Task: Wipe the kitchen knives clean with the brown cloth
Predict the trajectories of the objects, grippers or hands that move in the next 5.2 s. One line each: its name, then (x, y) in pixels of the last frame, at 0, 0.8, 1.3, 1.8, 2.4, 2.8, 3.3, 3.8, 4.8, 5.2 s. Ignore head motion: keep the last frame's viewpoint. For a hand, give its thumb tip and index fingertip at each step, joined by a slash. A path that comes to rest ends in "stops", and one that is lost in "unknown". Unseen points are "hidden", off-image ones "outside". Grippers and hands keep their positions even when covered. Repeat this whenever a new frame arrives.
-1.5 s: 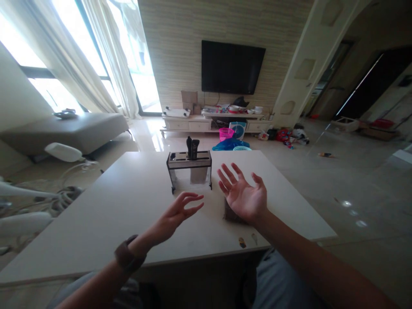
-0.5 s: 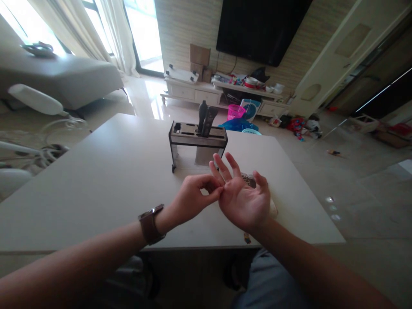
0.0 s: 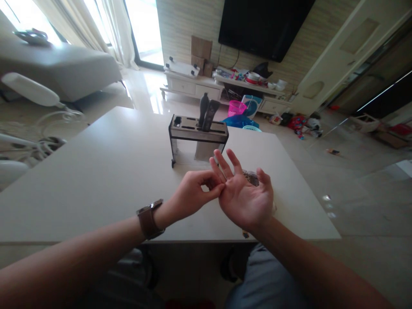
left hand: (223, 187)/(221, 191) (222, 188)/(220, 191) (223, 188)/(220, 191) (223, 187)/(220, 190) (222, 186)/(218, 191) (220, 190)/(220, 191) (219, 197)/(223, 198) (218, 202)/(221, 206) (221, 202)/(223, 205) (225, 190)/(227, 187)
right hand: (258, 165)/(233, 150) (256, 165)/(231, 151) (255, 164)/(229, 151) (256, 162)/(229, 150) (256, 162)/(228, 150) (261, 160)/(233, 147) (264, 162)/(230, 153) (260, 163)/(224, 157) (262, 164)/(224, 157) (260, 168)/(234, 152)

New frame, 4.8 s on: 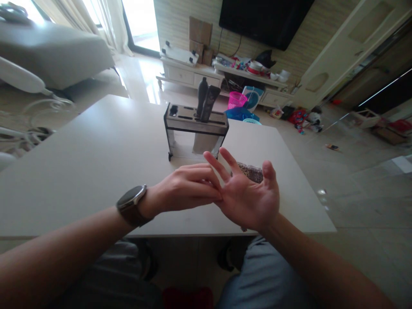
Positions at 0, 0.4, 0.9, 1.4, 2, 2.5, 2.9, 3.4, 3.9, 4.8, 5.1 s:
left hand: (220, 198)/(222, 201) (225, 185)/(227, 182) (224, 186)/(231, 181) (225, 185)/(231, 181) (223, 185)/(232, 180) (224, 188)/(232, 181) (224, 186)/(232, 182) (222, 185)/(232, 182) (225, 187)/(233, 183) (221, 182)/(226, 176) (225, 186)/(226, 185)
right hand: (267, 157)/(225, 149) (265, 162)/(235, 143) (268, 164)/(239, 142) (267, 164)/(239, 141) (269, 165)/(240, 144) (268, 170)/(240, 144) (271, 171)/(240, 144) (272, 167)/(239, 142) (273, 167)/(238, 142) (287, 155)/(245, 139) (297, 156)/(251, 138)

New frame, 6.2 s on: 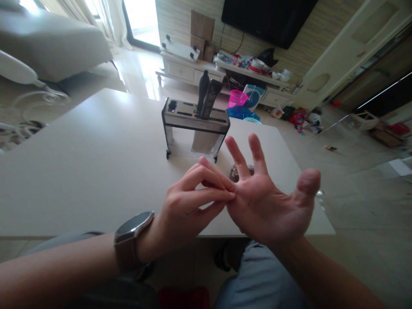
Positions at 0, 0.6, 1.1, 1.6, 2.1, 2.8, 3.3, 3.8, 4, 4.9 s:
left hand: (232, 195)/(239, 200) (229, 197)/(235, 203) (229, 194)/(233, 194) (229, 192)/(228, 194) (225, 188)/(229, 191) (228, 189)/(229, 190) (225, 188)/(228, 191) (225, 184)/(227, 189) stops
right hand: (321, 169)/(258, 133) (319, 169)/(257, 134) (318, 175)/(253, 133) (285, 183)/(254, 134) (284, 186)/(258, 133) (276, 188)/(252, 135) (277, 191)/(248, 137) (296, 179)/(256, 135) (293, 185)/(254, 138) (297, 183)/(251, 139)

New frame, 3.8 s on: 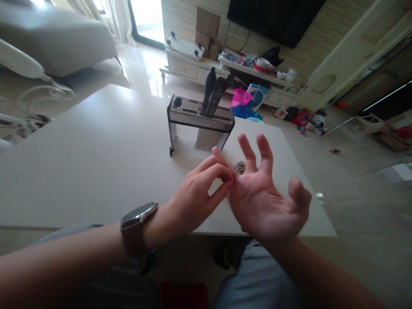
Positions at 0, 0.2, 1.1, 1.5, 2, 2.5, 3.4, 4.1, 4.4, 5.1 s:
black-handled sharpening steel: (209, 87) (209, 87) (209, 87) (209, 87) (209, 87) (209, 87) (209, 87) (209, 87) (209, 87) (231, 76)
left hand: (231, 182)/(233, 186) (231, 181)/(232, 187) (230, 182)/(230, 186) (231, 185)/(231, 189) (227, 186)/(227, 191) (228, 182)/(229, 187) (228, 187)/(228, 192) (211, 268)/(215, 273) (219, 220)/(235, 230) (219, 85)/(225, 79)
right hand: (306, 177)/(265, 133) (303, 183)/(264, 135) (307, 181)/(260, 136) (298, 190)/(258, 135) (264, 200)/(241, 145) (308, 174)/(263, 133) (289, 171)/(257, 136) (255, 149)/(242, 150) (244, 152)/(234, 154) (236, 160)/(231, 162)

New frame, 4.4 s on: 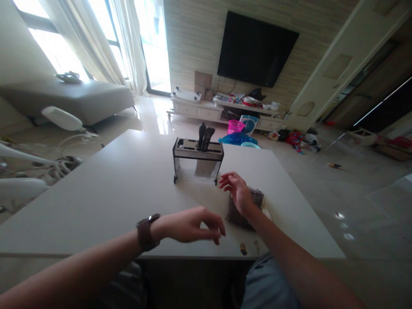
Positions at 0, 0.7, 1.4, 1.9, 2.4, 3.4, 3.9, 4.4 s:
black-handled sharpening steel: (202, 136) (204, 133) (209, 59) (249, 182) (222, 177) (220, 192) (219, 181) (211, 171)
brown cloth: (243, 212) (243, 212) (243, 212) (243, 212) (243, 212) (233, 196) (225, 183) hidden
left hand: (211, 232)/(223, 239) (206, 134)/(210, 130) outside (215, 178)/(207, 179) (211, 213)/(204, 211) (216, 227)/(203, 229) (218, 212)/(208, 219) (214, 200)/(206, 213)
right hand: (229, 177)/(222, 179) (225, 183)/(221, 185) (219, 187)/(215, 187) (240, 180)/(230, 169) (205, 209)/(201, 191) unknown

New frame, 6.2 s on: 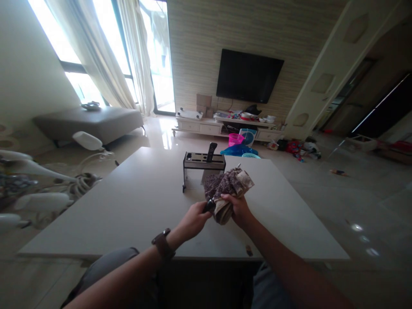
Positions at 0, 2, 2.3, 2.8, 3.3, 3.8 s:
black-handled sharpening steel: (212, 203) (212, 195) (217, 197) (211, 208) (219, 200) (215, 205)
brown cloth: (227, 188) (223, 191) (231, 186) (224, 192) (236, 185) (228, 191)
left hand: (213, 212)/(212, 215) (210, 208)/(203, 217) (213, 210)/(207, 219) (216, 219)/(213, 221) (217, 218)/(210, 222) (220, 217)/(211, 224)
right hand: (221, 194)/(224, 187) (215, 206)/(218, 197) (225, 195)/(230, 188) (215, 201)/(219, 192) (225, 190)/(232, 182) (218, 198)/(222, 191)

